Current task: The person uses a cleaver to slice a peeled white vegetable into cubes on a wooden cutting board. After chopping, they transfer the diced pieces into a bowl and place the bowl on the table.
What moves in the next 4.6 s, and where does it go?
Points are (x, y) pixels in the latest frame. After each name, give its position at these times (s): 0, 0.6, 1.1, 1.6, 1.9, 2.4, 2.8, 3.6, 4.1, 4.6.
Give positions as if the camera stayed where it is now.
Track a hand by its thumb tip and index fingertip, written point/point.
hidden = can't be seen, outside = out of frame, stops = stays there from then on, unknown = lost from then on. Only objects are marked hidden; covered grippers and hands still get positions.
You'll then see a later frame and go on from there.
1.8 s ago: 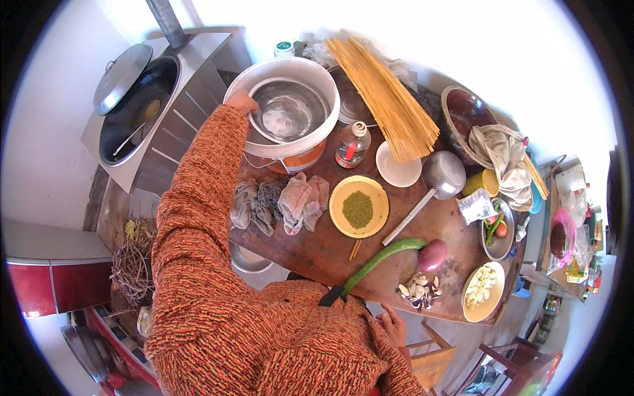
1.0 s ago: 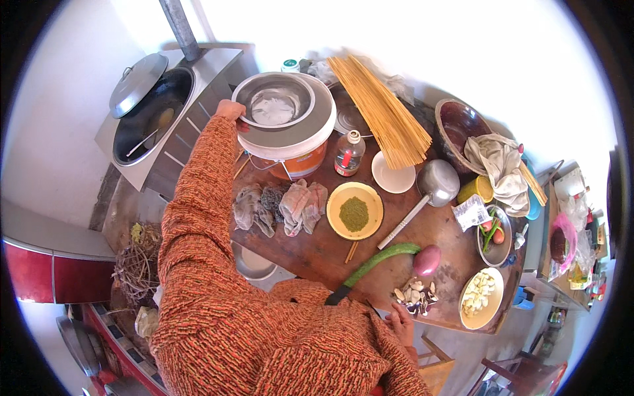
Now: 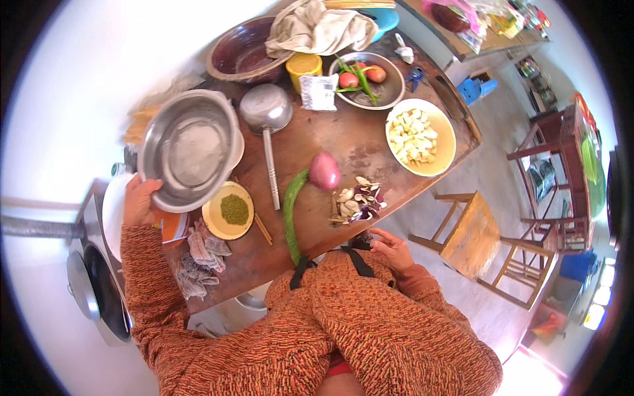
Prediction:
shallow stainless steel bowl: (189, 150) (383, 116) (391, 97) (430, 98) (405, 95) (159, 129) (108, 226) (145, 220) (121, 224) (111, 189)
left hand: (158, 180)/(160, 167) (354, 110)/(354, 103) (366, 94)/(366, 74) (399, 97)/(412, 79) (371, 101)/(369, 79) (153, 183)/(154, 176) (109, 251)/(99, 250) (135, 230)/(133, 233) (117, 246)/(120, 245) (108, 221)/(110, 222)
right hand: (373, 244)/(371, 230) (412, 257)/(413, 247) (420, 259)/(420, 251) (416, 257)/(420, 249) (410, 254)/(420, 243) (391, 231)/(393, 217) (385, 228)/(386, 214) (379, 242)/(384, 225) (367, 243)/(369, 229) (380, 236)/(379, 228)

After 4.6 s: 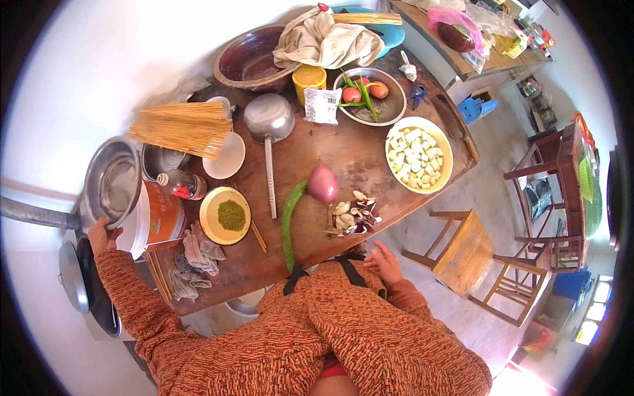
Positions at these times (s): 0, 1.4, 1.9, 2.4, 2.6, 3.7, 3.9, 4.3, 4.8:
shallow stainless steel bowl: (111, 184) (407, 124) (267, 201) (222, 277) (213, 287) (178, 278) stops
red onion: (323, 183) (323, 183) (323, 183) (323, 183) (323, 183) (313, 167) (315, 170) (336, 169) (336, 169)
left hand: (106, 216)/(108, 217) (383, 139)/(380, 126) (249, 232)/(246, 221) (229, 309)/(222, 302) (227, 314)/(225, 310) (193, 294)/(196, 293) (193, 294)/(199, 293) (189, 296)/(198, 295) (216, 316)/(220, 321)
right hand: (373, 250)/(373, 242) (410, 261)/(408, 256) (382, 165)/(373, 166) (381, 114)/(370, 119) (344, 144)/(346, 144) (310, 170)/(331, 139) (321, 168)/(338, 146) (357, 174)/(364, 159) (353, 182)/(360, 158)

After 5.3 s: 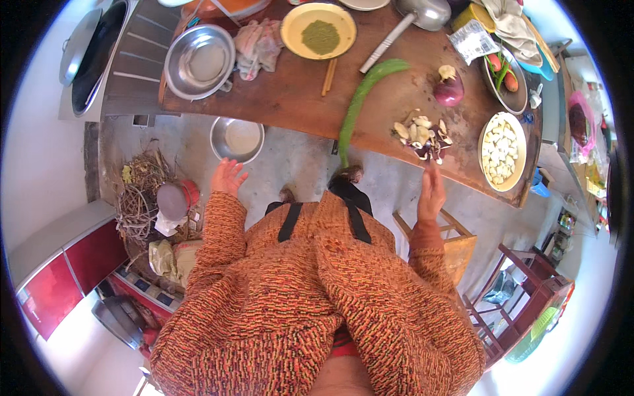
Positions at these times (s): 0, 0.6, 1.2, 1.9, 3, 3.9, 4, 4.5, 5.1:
left hand: (223, 162)/(227, 160) (266, 218)/(270, 213) (282, 224)/(287, 220) (260, 211)/(264, 205) (254, 197)/(258, 190) (277, 183)/(281, 176) (282, 183)/(286, 177) (309, 178)/(307, 170) (333, 161)/(326, 148)
right hand: (424, 175)/(433, 164) (339, 211)/(339, 205) (351, 203)/(352, 199) (341, 195)/(343, 190) (351, 202)/(352, 195) (392, 214)/(393, 207) (393, 216)/(395, 209) (401, 214)/(402, 206) (402, 214)/(405, 206)

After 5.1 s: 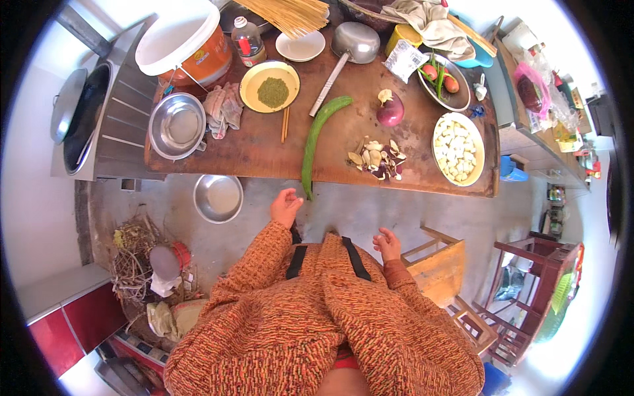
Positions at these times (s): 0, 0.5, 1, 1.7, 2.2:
long green cucumber: (313, 137) (315, 133) (352, 121) (504, 139) (485, 102)
left hand: (302, 199)/(294, 190) (314, 176)/(299, 166) (326, 181)/(325, 166) (340, 142)/(339, 128) (338, 145)/(336, 131)
right hand: (378, 236)/(380, 229) (386, 236)/(387, 229) (367, 171)/(362, 156) (489, 150)/(487, 151) (475, 108)/(475, 113)

